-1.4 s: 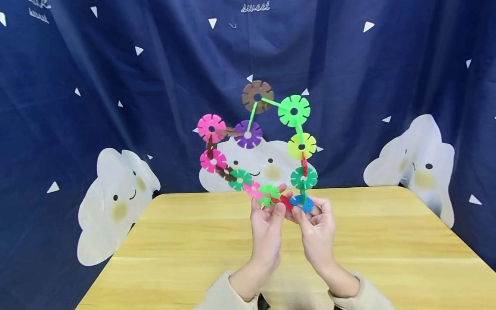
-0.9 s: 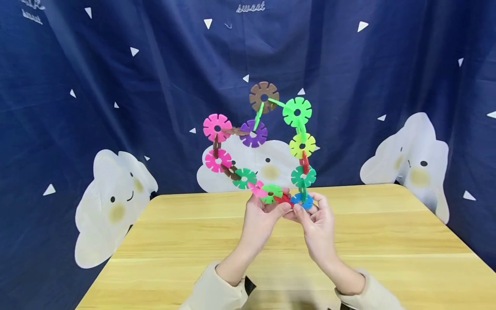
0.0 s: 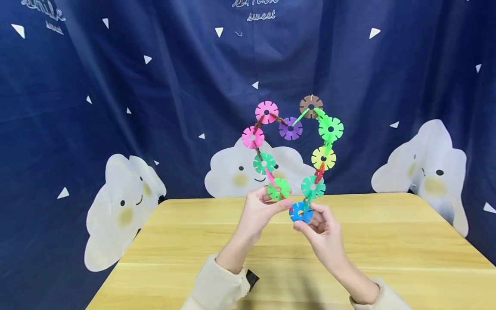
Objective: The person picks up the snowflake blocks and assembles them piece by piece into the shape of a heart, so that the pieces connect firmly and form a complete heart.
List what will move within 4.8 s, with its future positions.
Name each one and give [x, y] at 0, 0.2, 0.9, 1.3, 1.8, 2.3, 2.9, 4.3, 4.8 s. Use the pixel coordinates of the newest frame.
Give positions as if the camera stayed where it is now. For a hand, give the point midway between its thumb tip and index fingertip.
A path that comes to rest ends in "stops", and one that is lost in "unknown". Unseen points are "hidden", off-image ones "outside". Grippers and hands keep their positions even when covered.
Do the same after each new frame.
colorful snowflake block heart: [293, 158] [297, 156] [299, 155] [302, 154] [288, 151] [298, 147] [293, 152] [298, 156] [301, 167]
left hand: [290, 197] [291, 192] [281, 190] [287, 194] [280, 193] [279, 191] [281, 190] [289, 197] [293, 202]
right hand: [298, 216] [299, 211] [300, 216] [305, 219] [307, 220] [307, 219] [309, 218] [318, 219] [323, 207]

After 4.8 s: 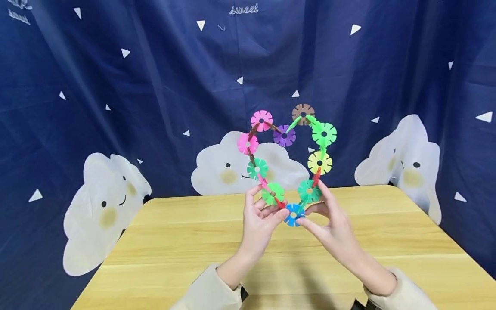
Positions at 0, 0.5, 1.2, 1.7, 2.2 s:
colorful snowflake block heart: [287, 164] [291, 175] [286, 202] [284, 217] [284, 220]
left hand: [277, 197] [279, 197] [277, 212] [276, 227] [276, 229]
right hand: [305, 203] [305, 202] [298, 220] [294, 233] [295, 234]

